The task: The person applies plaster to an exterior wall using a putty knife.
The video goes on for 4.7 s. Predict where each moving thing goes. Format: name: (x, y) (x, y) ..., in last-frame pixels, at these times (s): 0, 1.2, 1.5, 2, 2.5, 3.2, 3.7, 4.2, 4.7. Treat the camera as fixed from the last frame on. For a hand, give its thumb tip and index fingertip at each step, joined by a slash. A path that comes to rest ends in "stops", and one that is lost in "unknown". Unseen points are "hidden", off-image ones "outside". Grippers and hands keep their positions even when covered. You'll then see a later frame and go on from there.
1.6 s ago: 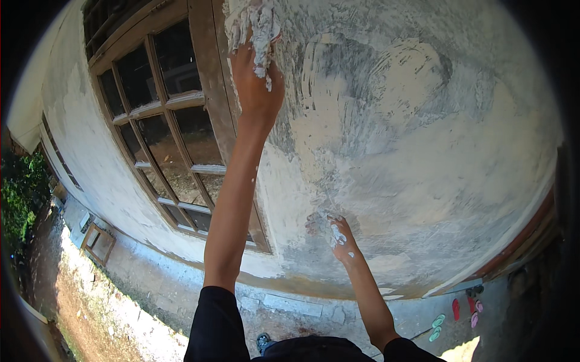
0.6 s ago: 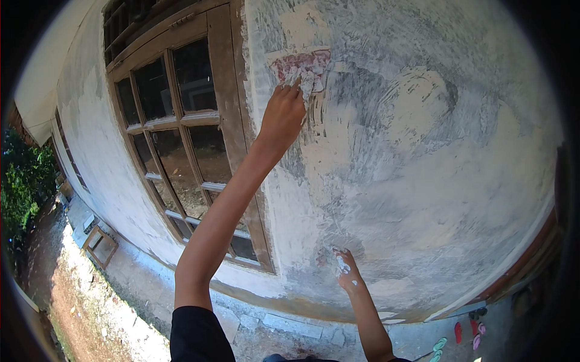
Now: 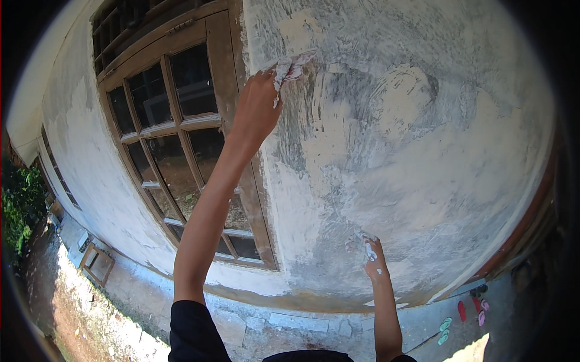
red putty knife covered in plaster: (290, 69) (318, 121) (305, 101) (312, 152) (326, 187) (306, 126) (329, 189) (283, 95) (299, 46)
left hand: (271, 90)/(280, 72) (316, 153)/(315, 137) (307, 144)/(303, 127) (316, 187)/(313, 171) (325, 211)/(323, 192) (305, 159)/(305, 139) (323, 212)/(325, 200) (297, 126)/(298, 112) (299, 89)/(298, 73)
right hand: (364, 238)/(358, 232) (397, 55)/(399, 48) (398, 63)/(400, 58) (391, 81)/(391, 66) (394, 81)/(395, 62) (395, 88)/(397, 65) (399, 84)/(402, 63) (398, 83)/(403, 63) (397, 79)/(402, 66)

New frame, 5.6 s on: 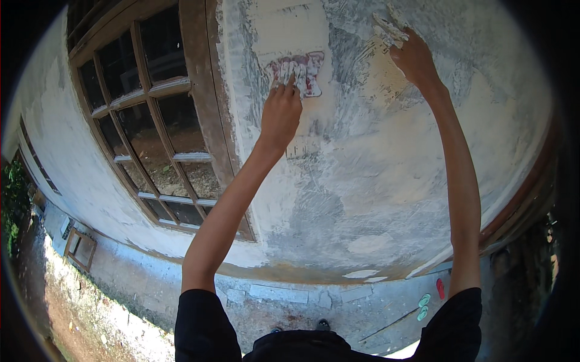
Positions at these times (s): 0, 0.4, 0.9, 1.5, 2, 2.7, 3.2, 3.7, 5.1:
red putty knife covered in plaster: (295, 72) (307, 179) (292, 43) (286, 14) (315, 81) (290, 133) (302, 155) (262, 131) (296, 134)
left hand: (289, 106)/(291, 92) (298, 198)/(300, 184) (286, 77)/(287, 61) (285, 54)/(285, 40) (304, 121)/(303, 100) (282, 168)/(281, 154) (296, 184)/(298, 173) (261, 176)/(261, 163) (281, 164)/(283, 150)
right hand: (394, 47)/(400, 30) (396, 48)/(403, 32) (396, 50)/(405, 36) (394, 50)/(402, 37) (401, 53)/(409, 41) (403, 54)/(408, 39) (400, 61)/(406, 49) (374, 129)/(372, 112) (319, 138)/(330, 122)

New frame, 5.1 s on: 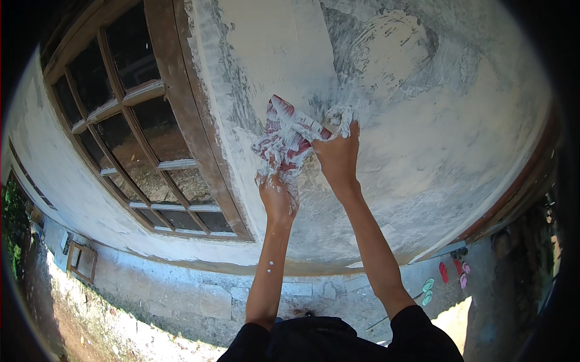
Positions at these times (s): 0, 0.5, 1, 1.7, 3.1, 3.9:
red putty knife covered in plaster: (290, 134) (282, 139) (278, 138) (321, 116) (296, 14) (267, 124)
left hand: (276, 169)/(277, 152) (262, 172)/(264, 156) (258, 171)/(263, 155) (298, 204)/(300, 152) (252, 175)/(243, 145) (245, 185)/(240, 164)
right hand: (317, 138)/(328, 119) (307, 137)/(324, 116) (305, 161)/(320, 141) (329, 156)/(335, 137) (325, 8)/(317, 0) (291, 135)/(288, 122)

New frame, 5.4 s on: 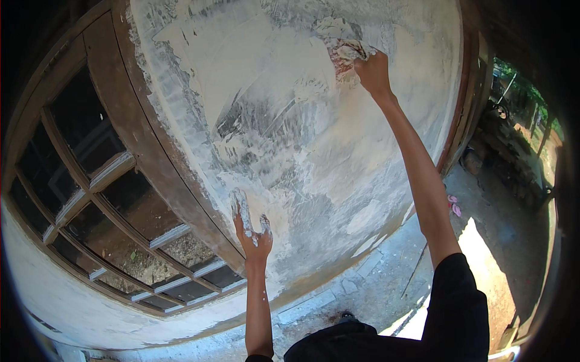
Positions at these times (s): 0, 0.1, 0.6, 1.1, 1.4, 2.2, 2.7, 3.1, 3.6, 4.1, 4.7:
red putty knife covered in plaster: (343, 57) (362, 50) (305, 103) (314, 81) (397, 46) (282, 76) (272, 78) (241, 107) (233, 87) (244, 107) (234, 29)
left hand: (265, 218)/(248, 202) (262, 219)/(245, 204) (264, 222)/(245, 207) (268, 220)/(246, 207) (270, 217)/(252, 203) (274, 225)/(262, 211) (274, 226)/(261, 209) (273, 226)/(258, 211) stops
right hand: (360, 65)/(361, 64) (377, 58)/(379, 58) (301, 137)/(305, 129) (332, 87)/(329, 76) (399, 62)/(399, 60) (309, 70)/(306, 54) (286, 108)/(281, 95) (270, 100)/(255, 86) (254, 118)/(243, 106) (266, 95)/(251, 83) (263, 55)/(261, 39)

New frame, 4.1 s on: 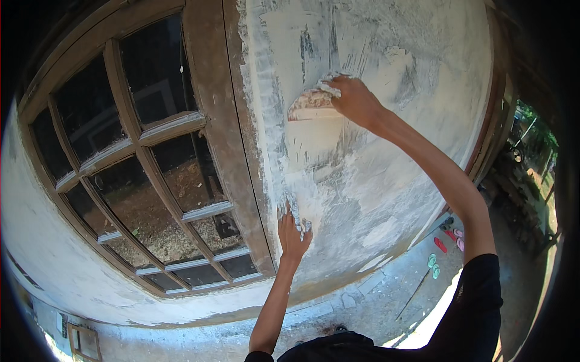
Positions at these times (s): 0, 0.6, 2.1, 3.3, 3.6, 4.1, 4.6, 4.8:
red putty knife covered in plaster: (314, 103) (322, 33) (327, 128) (318, 78) (316, 66) (335, 80) (415, 49) (339, 111)
right hand: (337, 98)/(324, 84) (342, 63)/(342, 49) (355, 128)/(344, 117) (377, 32)/(373, 22) (329, 98)/(326, 86) (363, 82)/(358, 74) (415, 68)/(420, 74) (342, 148)/(343, 142)

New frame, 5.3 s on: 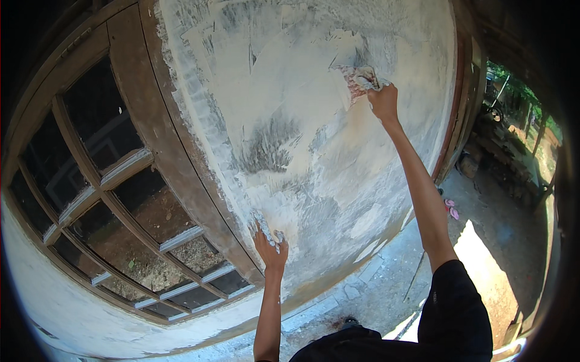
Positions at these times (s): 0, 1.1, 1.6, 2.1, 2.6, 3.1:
red putty knife covered in plaster: (360, 81) (354, 112) (313, 114) (305, 103) (284, 121) (297, 140)
left hand: (281, 236)/(262, 222) (274, 244)/(250, 236) (278, 242)/(261, 232) (283, 245)/(268, 232) stops
right hand: (373, 92)/(372, 88) (373, 121)/(369, 112) (311, 155)/(311, 148) (306, 148)/(308, 138) (297, 168)/(291, 156) (305, 183)/(303, 171)

